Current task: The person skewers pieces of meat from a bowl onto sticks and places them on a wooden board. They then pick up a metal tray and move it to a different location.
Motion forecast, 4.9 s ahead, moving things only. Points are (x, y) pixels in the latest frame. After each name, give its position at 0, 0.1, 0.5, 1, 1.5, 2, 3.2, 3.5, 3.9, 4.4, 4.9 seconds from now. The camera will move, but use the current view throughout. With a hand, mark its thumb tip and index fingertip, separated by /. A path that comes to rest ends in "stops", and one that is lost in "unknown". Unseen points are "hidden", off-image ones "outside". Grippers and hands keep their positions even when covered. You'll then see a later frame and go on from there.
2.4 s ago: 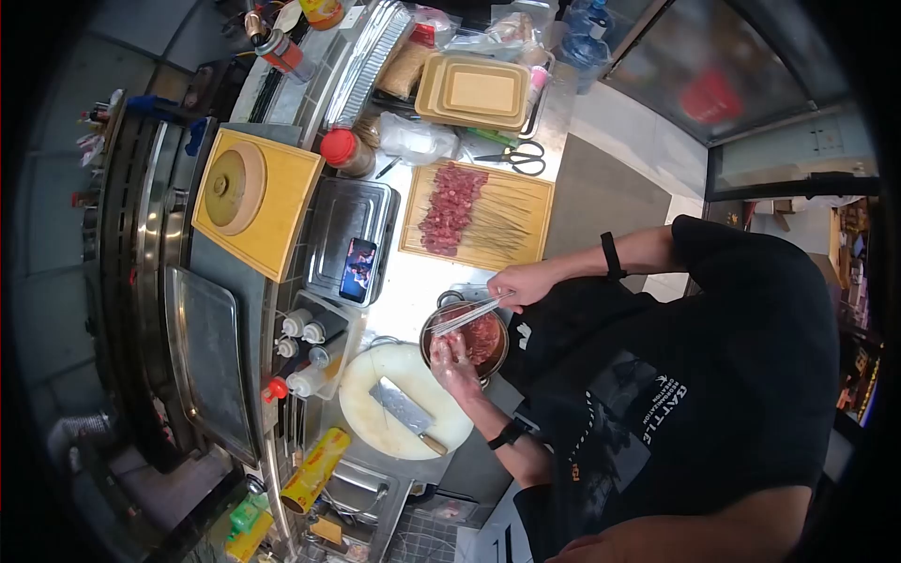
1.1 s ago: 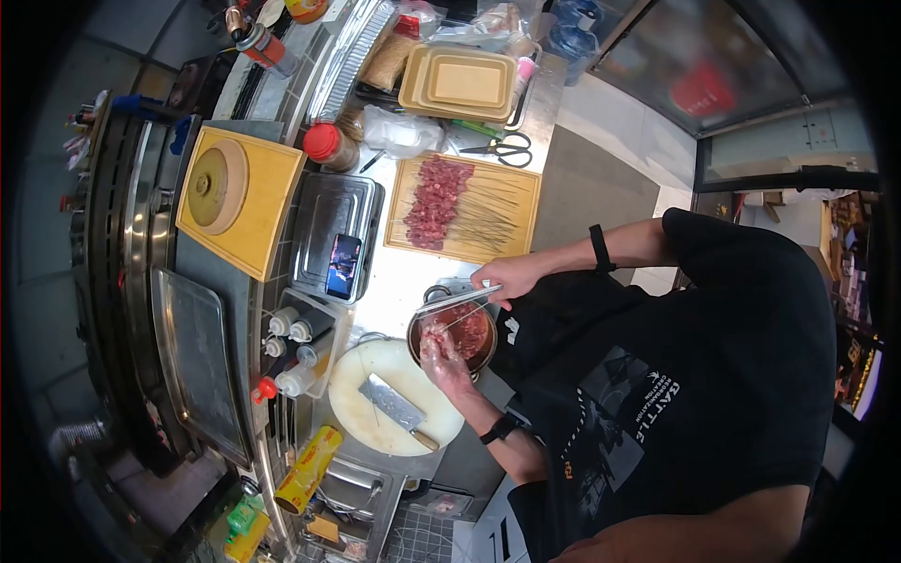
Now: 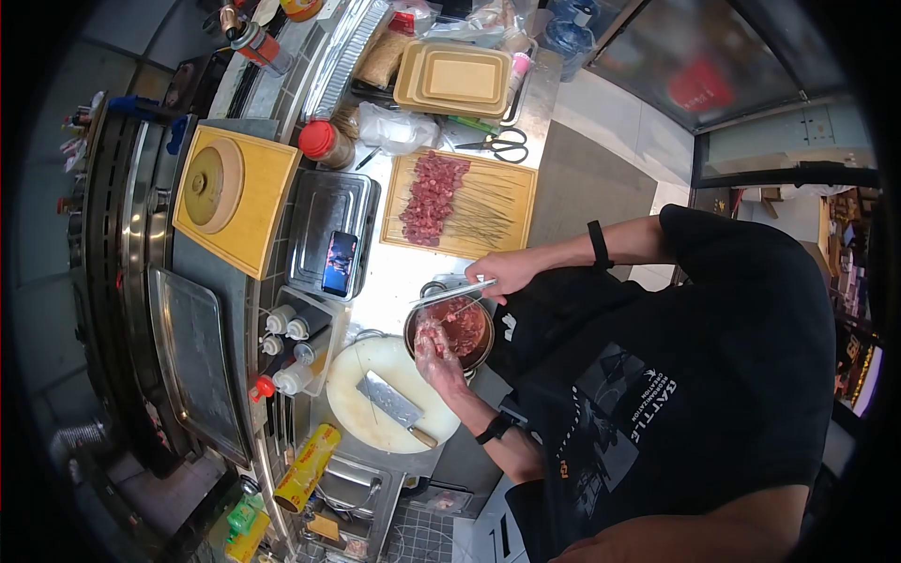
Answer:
left hand: (425, 337)/(423, 326) (425, 337)/(423, 327) (423, 335)/(420, 326) (427, 331)/(423, 322) (418, 333)/(412, 325) (421, 330)/(420, 322) (406, 335)/(413, 320) (410, 332)/(417, 320) (415, 327)/(423, 316) (433, 326)/(427, 310) (429, 331)/(424, 320)

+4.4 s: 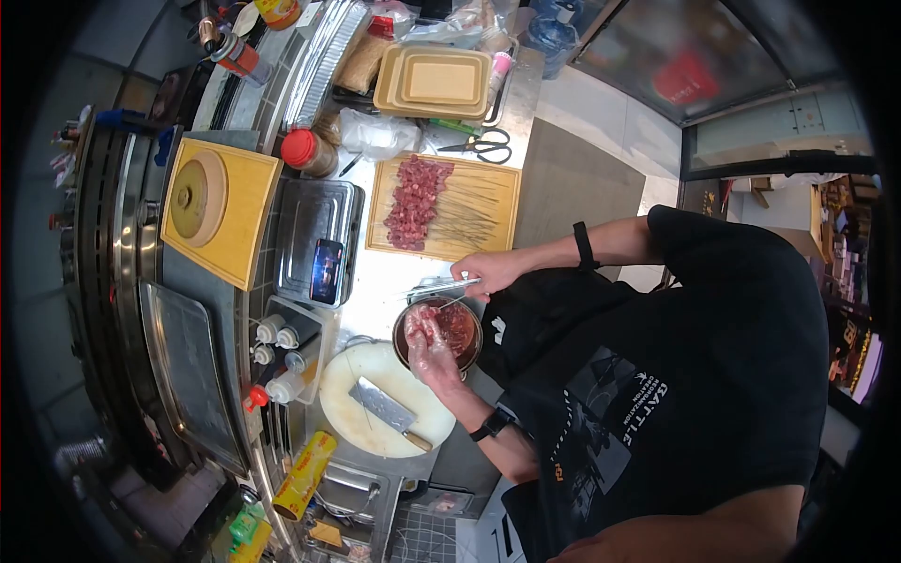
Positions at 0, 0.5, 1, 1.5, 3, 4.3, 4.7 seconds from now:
left hand: (419, 331)/(413, 315) (416, 336)/(411, 325) (407, 337)/(405, 329) (412, 337)/(411, 330) (420, 326)/(418, 313) (416, 343)/(422, 327) (419, 344)/(422, 332)

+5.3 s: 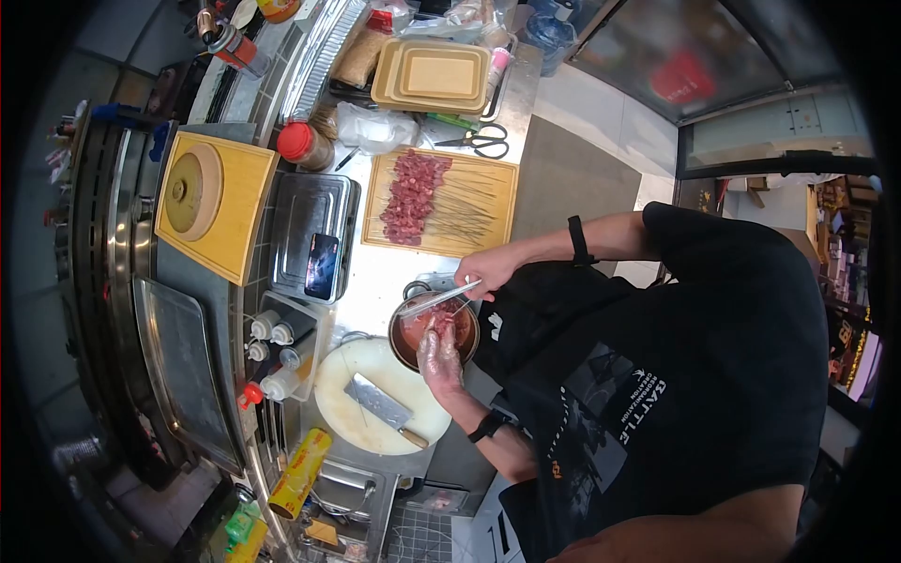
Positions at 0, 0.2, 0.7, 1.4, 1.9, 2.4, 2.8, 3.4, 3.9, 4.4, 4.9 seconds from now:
bundle of metal skewers: (439, 297) (438, 294) (439, 295) (439, 298) (440, 294) (440, 295) (440, 295) (439, 283) stops
single skewer with meat pieces: (452, 314) (449, 312) (448, 314) (448, 316) (445, 315) (446, 315) (447, 315) (445, 301) stops
left hand: (432, 333)/(435, 318) (429, 336)/(423, 321) (414, 341)/(413, 328) (425, 335)/(419, 320) (416, 339)/(407, 330) (414, 340)/(411, 332) (416, 341)/(411, 327) (443, 333)/(435, 330) (445, 328)/(442, 328) (462, 323)/(457, 321) (446, 320)/(440, 315)
right hand: (473, 300)/(477, 297) (471, 295)/(475, 292) (473, 297)/(475, 293) (470, 301)/(471, 297) (471, 297)/(473, 293) (472, 299)/(475, 295) (472, 298)/(474, 296) (461, 289)/(465, 285) (463, 282)/(468, 279) stops

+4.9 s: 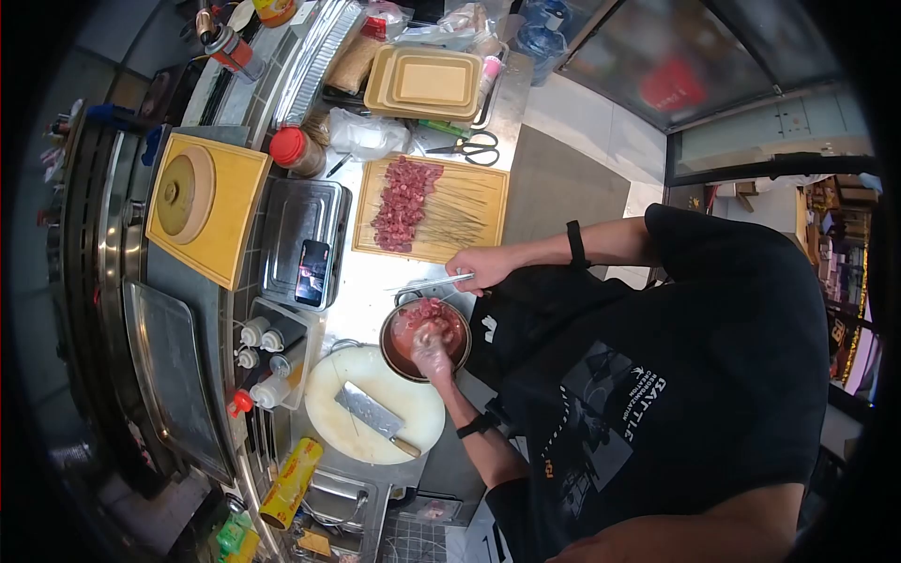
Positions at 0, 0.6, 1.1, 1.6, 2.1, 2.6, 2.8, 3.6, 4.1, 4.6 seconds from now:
bundle of metal skewers: (434, 283) (430, 297) (431, 301) (427, 302) (417, 302) (417, 298) (419, 300) (430, 295) (419, 222) (449, 167)
single skewer with meat pieces: (435, 303) (431, 317) (436, 320) (435, 323) (425, 318) (423, 313) (426, 316) (430, 309) (427, 238) (457, 180)
left hand: (437, 326)/(431, 322) (400, 343)/(395, 333) (405, 341)/(399, 332) (419, 333)/(408, 323) (416, 320)/(410, 315) (399, 329)/(402, 320) (390, 337)/(392, 326) (418, 320)/(423, 306) (431, 322)/(418, 318) (435, 314)/(419, 312)
right hand: (459, 289)/(464, 287) (457, 301)/(462, 297) (461, 303)/(466, 298) (457, 306)/(463, 301) (442, 306)/(446, 303) (444, 302)/(446, 299) (448, 302)/(452, 299) (451, 298)/(456, 295) (459, 235)/(461, 233) (488, 190)/(492, 186)

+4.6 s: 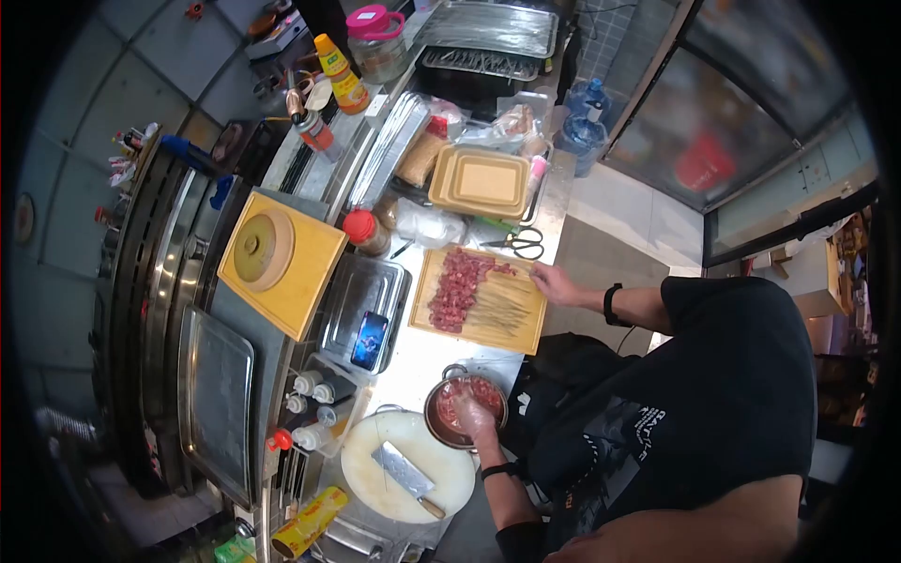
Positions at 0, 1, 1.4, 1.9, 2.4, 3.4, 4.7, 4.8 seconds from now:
bundle of metal skewers: (498, 260) (475, 254) (493, 285) (485, 380) (484, 394) (470, 402) (481, 393) (481, 393)
single skewer with meat pieces: (505, 272) (481, 266) (482, 281) hidden hidden hidden hidden hidden
left hand: (477, 389)/(463, 387) (482, 389)/(478, 384) (476, 410)/(467, 400) (463, 412)/(464, 403) (453, 412)/(456, 405) (425, 415)/(428, 410) (433, 413)/(437, 405) (434, 414)/(438, 405)
right hand: (531, 281)/(535, 278) (504, 262)/(503, 260) (519, 296)/(519, 297) (515, 386)/(517, 382) (514, 403)/(517, 397) (502, 407)/(503, 402) stops

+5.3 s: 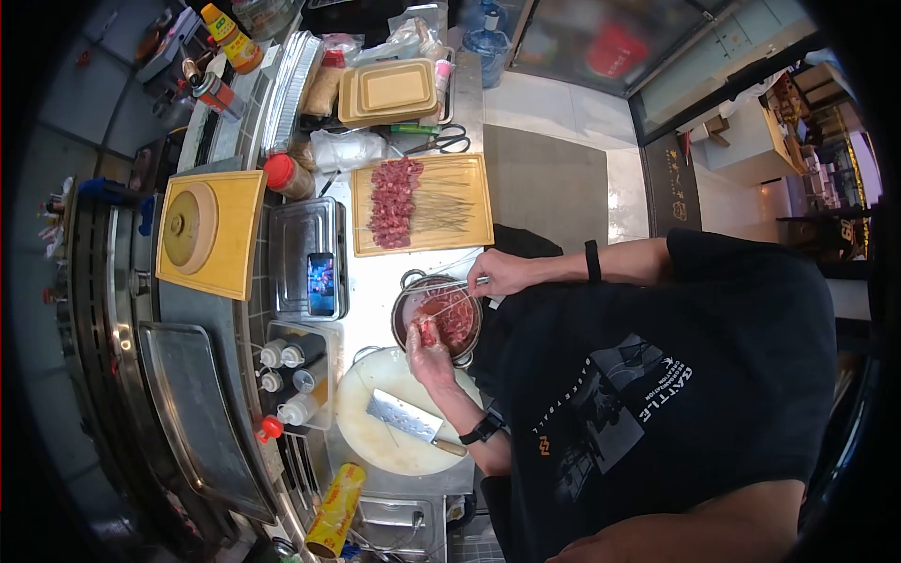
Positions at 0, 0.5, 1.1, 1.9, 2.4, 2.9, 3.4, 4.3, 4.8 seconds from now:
left hand: (413, 328)/(416, 319) (433, 316)/(432, 307) (422, 328)/(418, 319) (427, 325)/(418, 315) (425, 323)/(422, 314) (434, 320)/(429, 309) (427, 322)/(421, 311) (416, 320)/(416, 314) (427, 313)/(427, 305)

